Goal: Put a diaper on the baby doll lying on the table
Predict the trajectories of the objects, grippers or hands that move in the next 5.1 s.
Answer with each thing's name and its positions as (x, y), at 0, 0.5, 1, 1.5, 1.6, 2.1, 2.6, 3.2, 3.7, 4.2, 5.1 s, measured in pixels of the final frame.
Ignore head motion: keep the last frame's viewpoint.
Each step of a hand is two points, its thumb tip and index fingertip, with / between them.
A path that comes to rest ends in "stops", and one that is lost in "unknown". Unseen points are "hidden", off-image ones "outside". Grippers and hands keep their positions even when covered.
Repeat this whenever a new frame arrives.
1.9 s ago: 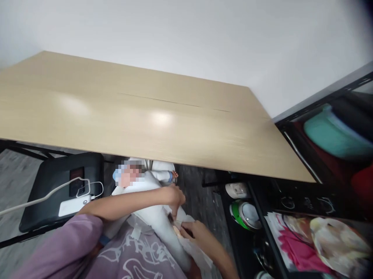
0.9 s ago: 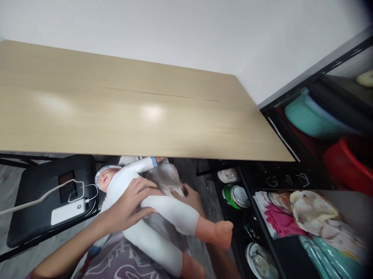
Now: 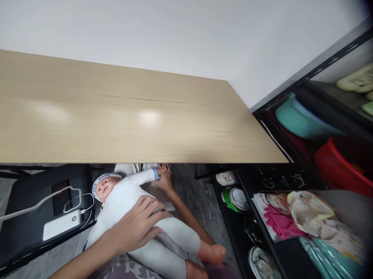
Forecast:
baby doll in white outfit: (132, 213) (131, 213) (130, 212) (130, 229) (138, 236) (153, 180) (146, 133) (146, 104) stops
white disposable diaper: (160, 195) (163, 191) (152, 170) (152, 170) (152, 170) (152, 170) (152, 170) (152, 170) (152, 170) (152, 170) (164, 198)
left hand: (163, 229)/(173, 215) (164, 231)/(172, 218) (160, 236)/(169, 226) (105, 237)/(95, 227) (104, 242)/(94, 224) (122, 169)/(116, 152) (124, 126)/(117, 121) (128, 99)/(121, 96) (130, 100)/(123, 96) (127, 105)/(120, 91) (162, 186)/(153, 188)
right hand: (153, 175)/(155, 165) (174, 169)/(170, 172) (144, 182)/(139, 175) (132, 189)/(126, 182) (147, 192)/(136, 184) (183, 160)/(185, 154) (171, 129)/(175, 125) (165, 104)/(169, 102) (163, 103)/(169, 102) (165, 106)/(172, 98) (167, 186)/(167, 188)

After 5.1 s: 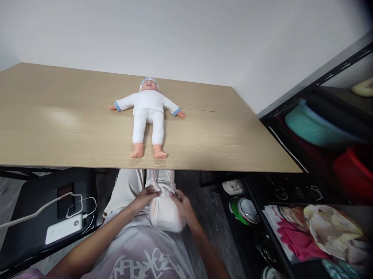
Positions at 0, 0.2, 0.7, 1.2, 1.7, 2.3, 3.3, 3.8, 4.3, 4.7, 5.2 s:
baby doll in white outfit: (149, 109) (149, 109) (149, 109) (149, 109) (149, 109) (150, 107) (147, 95) (143, 96) (145, 104) (144, 105) (147, 99)
white disposable diaper: (166, 208) (166, 220) (152, 200) (150, 195) (146, 174) (148, 166) hidden hidden (146, 131) (146, 131) (149, 127)
left hand: (165, 193)/(156, 195) (158, 231)/(158, 215) unknown
right hand: (170, 194)/(170, 196) (178, 230)/(179, 230) (164, 195)/(165, 195) (139, 177)/(141, 159) (141, 176)/(139, 158) (142, 173)/(141, 156) unknown

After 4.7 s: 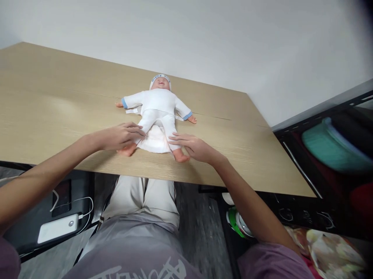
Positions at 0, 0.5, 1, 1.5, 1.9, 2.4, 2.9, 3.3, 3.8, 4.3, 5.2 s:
white disposable diaper: (156, 137) (159, 131) (160, 109) (160, 118) (160, 123) (160, 121) (158, 120) (159, 119) (155, 118) (153, 121) (155, 122)
left hand: (134, 143)/(147, 141) (148, 128)/(146, 128) (157, 92)/(152, 97) (151, 93)/(147, 97) (178, 119)/(175, 113) (176, 122)/(174, 112) (173, 123)/(174, 109) (175, 122)/(175, 105) (137, 114)/(134, 111) unknown
right hand: (181, 146)/(168, 144) (173, 135)/(168, 135) (168, 95)/(167, 102) (179, 110)/(179, 113) (180, 124)/(184, 125) (185, 119)/(186, 125) (171, 111)/(172, 110) (173, 121)/(167, 109) (160, 101)/(157, 102) (143, 113)/(143, 101) (153, 104)/(148, 95)

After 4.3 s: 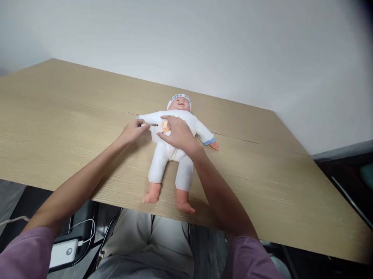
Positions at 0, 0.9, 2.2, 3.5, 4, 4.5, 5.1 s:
white disposable diaper: (170, 143) (172, 144) (177, 140) stops
right hand: (159, 133)/(160, 119) (171, 124)/(167, 114) (178, 158)/(176, 156) (181, 155)/(182, 155) (181, 154)/(182, 158) (183, 154)/(180, 154) (204, 137)/(210, 126)

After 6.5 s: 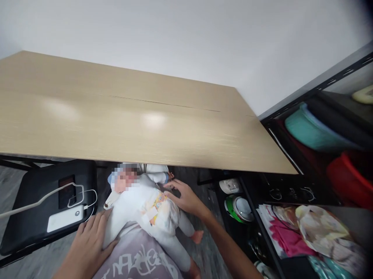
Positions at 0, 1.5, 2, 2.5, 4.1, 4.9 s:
baby doll in white outfit: (146, 209) (149, 210) (140, 203) (132, 205) (135, 208) (132, 217)
white disposable diaper: (160, 215) (176, 225) (174, 208) (173, 194) (166, 189) (163, 177)
left hand: (116, 231)/(113, 210) (179, 214)/(176, 201) (175, 213)/(177, 202) (160, 221)/(168, 204) (168, 231)/(173, 212) (102, 221)/(99, 214)
right hand: (165, 192)/(162, 187) (174, 224)/(175, 230) unknown

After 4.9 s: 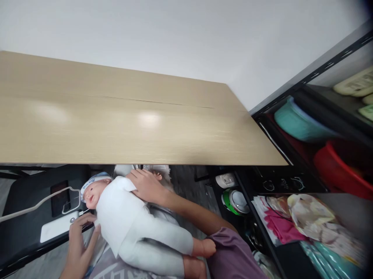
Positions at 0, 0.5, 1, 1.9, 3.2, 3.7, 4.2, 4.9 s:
baby doll in white outfit: (128, 221) (145, 234) (152, 178) (147, 118) (147, 105) stops
left hand: (97, 227)/(94, 220) (102, 231)/(87, 211) (120, 169)/(117, 153) (126, 114)/(119, 108) (118, 104)/(112, 96) (108, 101)/(109, 102) unknown
right hand: (129, 188)/(128, 182) (158, 188)/(152, 178) (181, 163)/(184, 157) (165, 113)/(171, 112) (173, 112)/(176, 103) (181, 110)/(181, 109) (181, 110)/(182, 113) (170, 108)/(172, 105)

